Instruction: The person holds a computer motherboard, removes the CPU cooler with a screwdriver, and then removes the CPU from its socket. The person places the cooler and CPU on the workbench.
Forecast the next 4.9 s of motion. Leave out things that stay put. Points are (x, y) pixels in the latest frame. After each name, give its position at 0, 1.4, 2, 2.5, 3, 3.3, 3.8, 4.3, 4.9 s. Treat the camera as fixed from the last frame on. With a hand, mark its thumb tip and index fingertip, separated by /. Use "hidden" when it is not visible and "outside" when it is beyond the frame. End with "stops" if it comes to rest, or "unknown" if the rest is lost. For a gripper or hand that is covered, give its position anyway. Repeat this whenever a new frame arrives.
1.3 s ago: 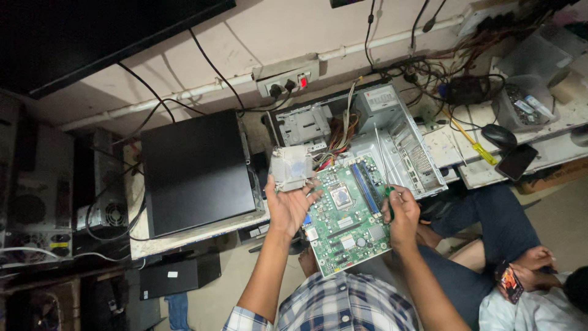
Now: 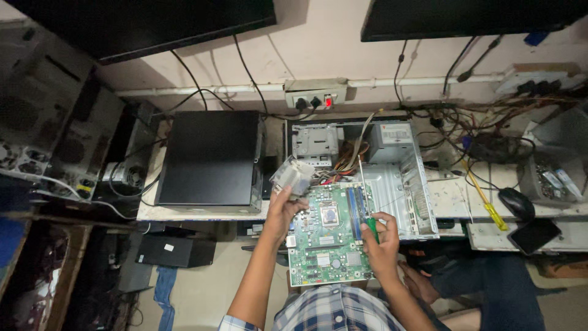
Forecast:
grey CPU cooler: (292, 177) (316, 126) stops
long green-handled screwdriver: (369, 219) (373, 209) (374, 209) (379, 190) (378, 188) (376, 189) (378, 191) (376, 203) (364, 188)
left hand: (287, 187)/(291, 175) (307, 115)/(296, 126) (322, 208)/(314, 183) (315, 212)/(314, 189) (316, 217)/(315, 191) (314, 219)/(316, 192) stops
right hand: (363, 227)/(373, 216) (366, 217)/(375, 207) (367, 219)/(364, 211) (347, 222)/(361, 193) (344, 226)/(365, 186) (343, 226)/(362, 189) (345, 222)/(366, 188) (346, 215)/(368, 196) (339, 193)/(359, 181)

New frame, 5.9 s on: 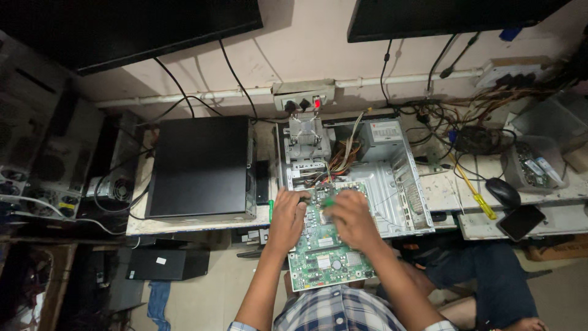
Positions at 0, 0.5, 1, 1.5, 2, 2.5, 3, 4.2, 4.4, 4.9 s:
long green-handled screwdriver: (327, 202) (290, 179) (290, 175) (290, 177) (291, 178) (292, 179) (291, 180) (291, 185) (303, 193) (322, 197)
square CPU chip: (326, 214) (326, 214) (326, 214) (326, 214) (326, 216) (328, 223) (336, 234) stops
left hand: (303, 200)/(306, 197) (278, 189)/(287, 182) (278, 188)/(286, 178) (280, 188)/(289, 179) (281, 187)/(290, 180) (282, 188)/(290, 180) (281, 189)/(290, 181) (279, 193)/(297, 188) (284, 200)/(307, 199) (304, 208)/(316, 198)
right hand: (334, 217)/(328, 214) (332, 205)/(332, 195) (330, 227)/(327, 209) (328, 227)/(324, 210) (331, 228)/(329, 216) (339, 229)/(332, 225) (349, 241)/(343, 238) (350, 240)/(346, 235) (345, 224)/(344, 212) (335, 196)/(332, 181)

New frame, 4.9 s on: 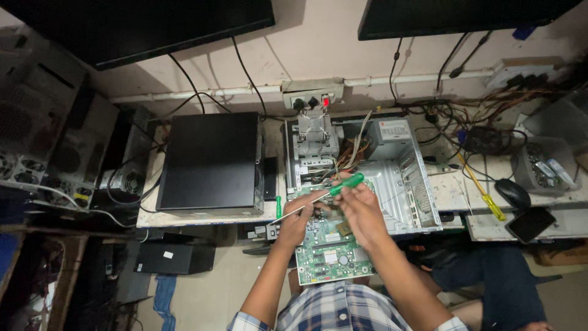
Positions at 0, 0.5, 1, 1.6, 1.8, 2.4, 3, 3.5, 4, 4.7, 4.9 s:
long green-handled screwdriver: (331, 192) (390, 194) (365, 201) (366, 195) (363, 196) (371, 193) (399, 185) (363, 186) (363, 186) (375, 199) (373, 203)
square CPU chip: (344, 229) (344, 229) (344, 229) (344, 229) (344, 229) (344, 229) (344, 229) (344, 231) (346, 231) (323, 193) (322, 192)
left hand: (313, 203)/(325, 193) (311, 194)/(310, 187) (317, 193)/(314, 189) (315, 194)/(314, 190) (316, 195)/(315, 191) (316, 195)/(315, 191) (325, 217)/(333, 200) (330, 239)/(352, 221) (332, 239)/(350, 225) (326, 206)/(323, 184) (325, 206)/(322, 184)
right hand: (344, 192)/(341, 177) (377, 194)/(386, 185) (363, 205)/(368, 194) (348, 205)/(346, 204) (349, 205)/(347, 204) (354, 199)/(351, 200) (394, 202)/(392, 197) (373, 204)/(373, 197) (372, 204)/(372, 197) (381, 220)/(382, 215) (379, 226)/(381, 219)

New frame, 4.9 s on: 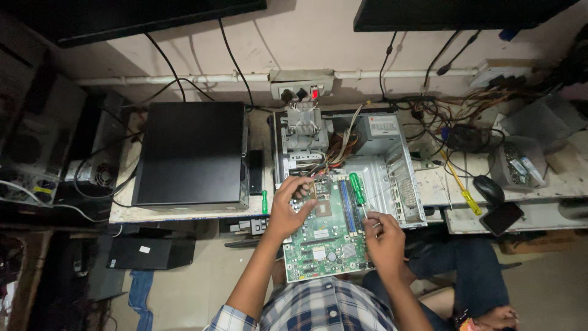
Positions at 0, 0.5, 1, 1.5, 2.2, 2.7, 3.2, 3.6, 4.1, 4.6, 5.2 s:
square CPU chip: (311, 189) (314, 198) (317, 207) (317, 207) (307, 190) (309, 189) (308, 192) (308, 192) (315, 193) stops
left hand: (314, 203)/(312, 181) (319, 210)/(316, 188) (320, 222)/(320, 200) (315, 219)/(320, 199) (311, 204)/(307, 182) (312, 205)/(308, 182) (313, 206)/(308, 184) (312, 206)/(307, 185) (316, 207)/(313, 187) stops
right hand: (367, 222)/(369, 215) (357, 218)/(366, 204) (325, 220)/(311, 195) (324, 219)/(313, 198) (324, 212)/(328, 181) (323, 213)/(315, 196) (324, 215)/(313, 192) (329, 212)/(330, 184) (327, 203)/(327, 195) (324, 199)/(324, 197) (397, 198)/(393, 195)

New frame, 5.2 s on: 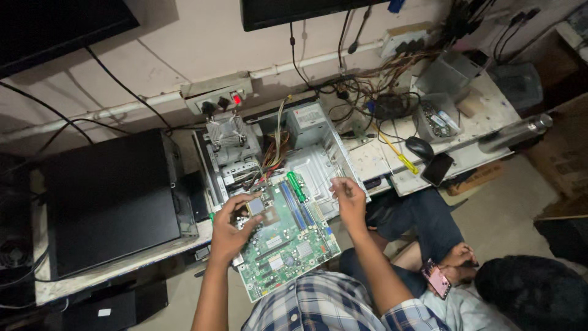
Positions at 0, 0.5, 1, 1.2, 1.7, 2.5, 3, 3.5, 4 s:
thin metal blade: (387, 163) hidden hidden hidden (393, 167) (337, 187) (265, 213) (265, 207) (266, 206)
left hand: (261, 218)/(252, 198) (256, 217)/(252, 196) (254, 204)/(247, 184) (259, 212)/(251, 192) (257, 214)/(248, 194) (263, 219)/(255, 199) stops
right hand: (335, 183)/(332, 181) (331, 197)/(332, 197) (328, 189)/(329, 192) (350, 191)/(347, 188) (387, 173)/(401, 171) (347, 180)/(341, 179) (279, 213)/(273, 210) (278, 206)/(272, 201) (280, 210)/(272, 208)

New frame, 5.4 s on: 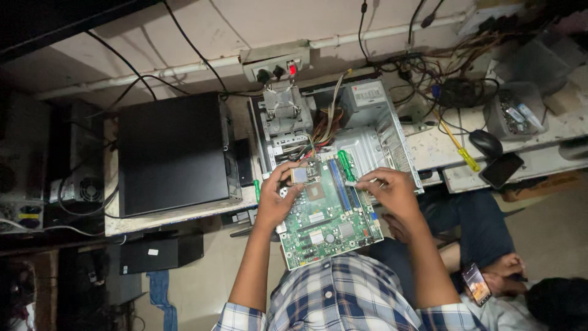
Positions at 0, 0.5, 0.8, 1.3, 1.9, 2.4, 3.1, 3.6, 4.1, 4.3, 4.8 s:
thin metal blade: (354, 184) (370, 177) (328, 182) (314, 182) (313, 181) (312, 184) (349, 181) (353, 198) (323, 220) (318, 223) (339, 229)
right hand: (366, 185)/(360, 183) (376, 183)/(372, 177) (338, 186)/(333, 178) (325, 184)/(317, 177) (323, 182)/(314, 174) (322, 186)/(313, 178) (360, 187)/(351, 177) (367, 205)/(357, 197) (340, 234)/(327, 222) (333, 240)/(322, 224) (344, 241)/(344, 227)

